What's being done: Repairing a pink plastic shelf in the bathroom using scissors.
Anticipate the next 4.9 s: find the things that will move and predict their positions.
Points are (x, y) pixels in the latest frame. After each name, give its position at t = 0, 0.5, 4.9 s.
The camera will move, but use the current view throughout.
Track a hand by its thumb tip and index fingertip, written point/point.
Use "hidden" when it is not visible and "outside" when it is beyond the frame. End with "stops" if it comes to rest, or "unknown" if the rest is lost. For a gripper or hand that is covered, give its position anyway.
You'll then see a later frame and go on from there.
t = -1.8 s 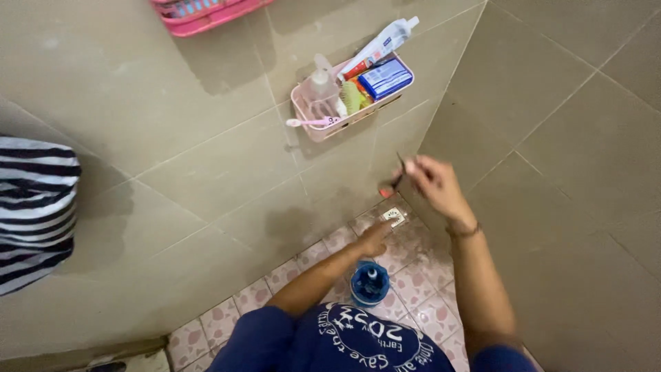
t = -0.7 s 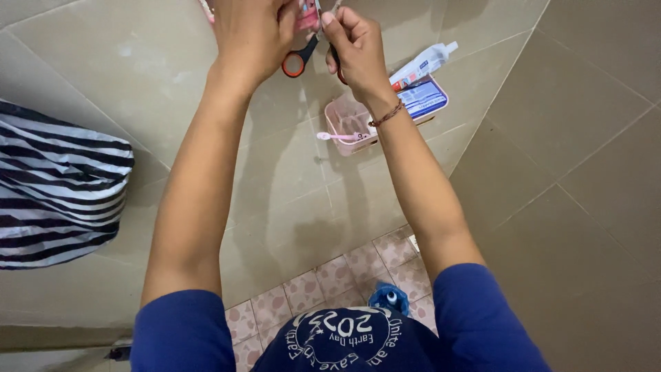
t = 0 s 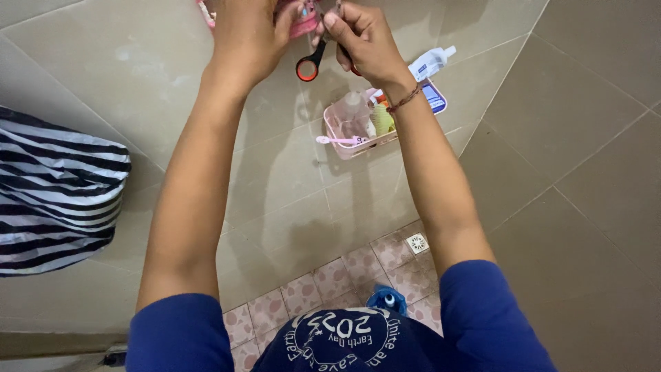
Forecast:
right hand: (329, 16)/(328, 37) (336, 20)/(333, 39) (330, 30)/(332, 42)

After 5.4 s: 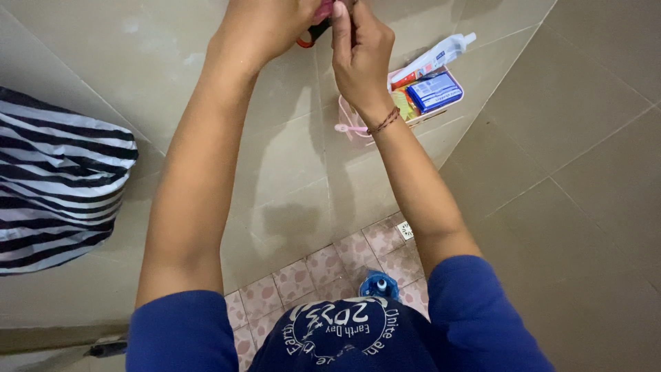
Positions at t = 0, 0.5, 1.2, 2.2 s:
black and orange scissors: (321, 28) (365, 89) (479, 318) (461, 264)
right hand: (337, 6)/(337, 19) (382, 72)/(382, 96) (490, 312)/(479, 308) (478, 253)/(465, 249)

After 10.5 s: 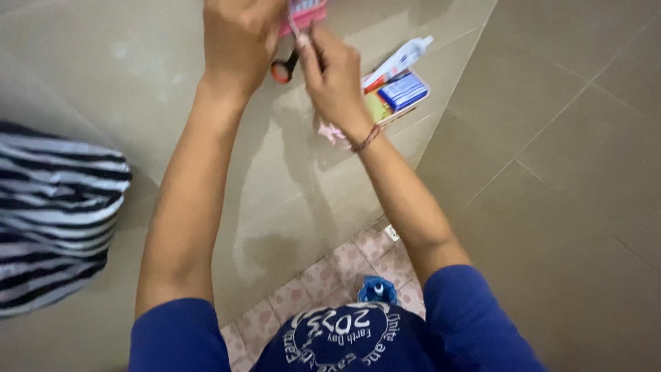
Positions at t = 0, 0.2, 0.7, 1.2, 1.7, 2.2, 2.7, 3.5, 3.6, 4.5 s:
black and orange scissors: (292, 59) (315, 89) (461, 288) (463, 325) (444, 286) (434, 284) (410, 157) (278, 56) (288, 57) (271, 1)
left hand: (279, 8)/outside (300, 16)/(314, 4) (394, 279)/(396, 275) (411, 290)/(408, 293) (420, 296)/(419, 294) (426, 283)/(427, 278) (360, 213)/(356, 215) (236, 41)/outside (236, 42)/outside (230, 35)/outside
right hand: (301, 38)/(312, 50) (330, 73)/(336, 93) (472, 277)/(461, 277) (469, 316)/(463, 321) (445, 274)/(443, 279) (434, 266)/(433, 274) (422, 142)/(422, 153) (274, 7)/(294, 26) (277, 5)/(300, 25) outside

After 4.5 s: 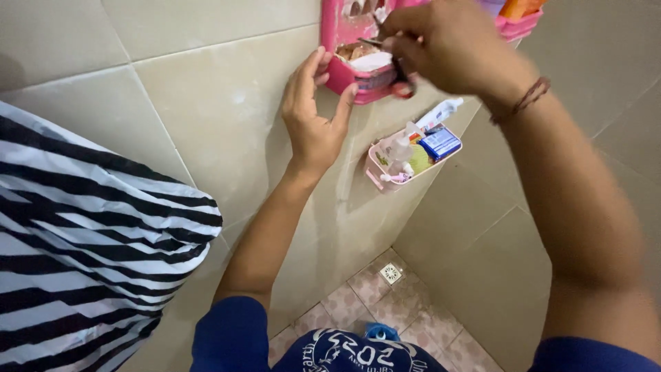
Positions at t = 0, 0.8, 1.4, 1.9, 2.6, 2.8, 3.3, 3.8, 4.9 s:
black and orange scissors: (395, 64) (398, 52) (368, 43) (360, 40) (357, 42) (358, 38) (361, 39) (349, 43) (409, 39)
left hand: (355, 84)/(324, 44) (367, 84)/(327, 33) (367, 93)/(313, 38) (369, 91)/(302, 37) (369, 90)/(307, 35) (365, 90)/(305, 37) (367, 91)/(301, 38) (368, 92)/(284, 40) (370, 94)/(300, 30)
right hand: (390, 44)/(394, 50) (382, 35)/(377, 37) (369, 33)/(343, 26) (368, 33)/(348, 31) (371, 36)/(370, 42) (364, 26)/(363, 22) (350, 26)/(337, 21) (355, 38)/(344, 31) (396, 19)/(397, 17)

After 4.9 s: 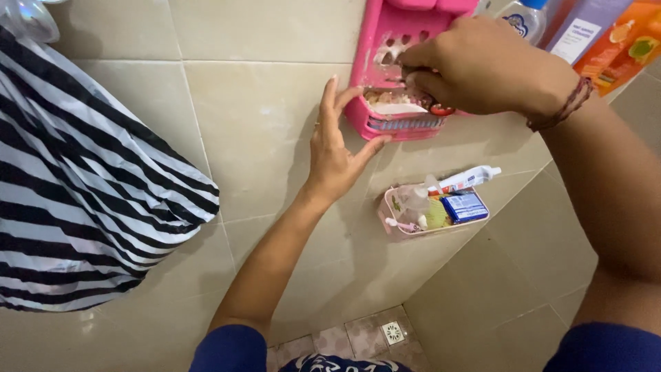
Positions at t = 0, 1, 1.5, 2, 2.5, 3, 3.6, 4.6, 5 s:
black and orange scissors: (429, 99) (395, 143) (394, 121) (402, 115) (368, 104) (390, 89) (382, 96) (404, 150) (405, 158)
left hand: (388, 140)/(332, 77) (385, 144)/(339, 83) (376, 143)/(333, 84) (379, 151)/(331, 85) (378, 150)/(333, 85) (379, 150)/(334, 85) (379, 149)/(340, 81) (369, 137)/(357, 97) (401, 185)/(410, 189)
right hand: (417, 81)/(421, 79) (401, 115)/(415, 131) (393, 90)/(410, 99) (383, 91)/(390, 92) (369, 94)/(369, 93) (379, 94)/(379, 94) (379, 96)/(376, 94) (381, 103)/(396, 102) (393, 111)/(402, 121)

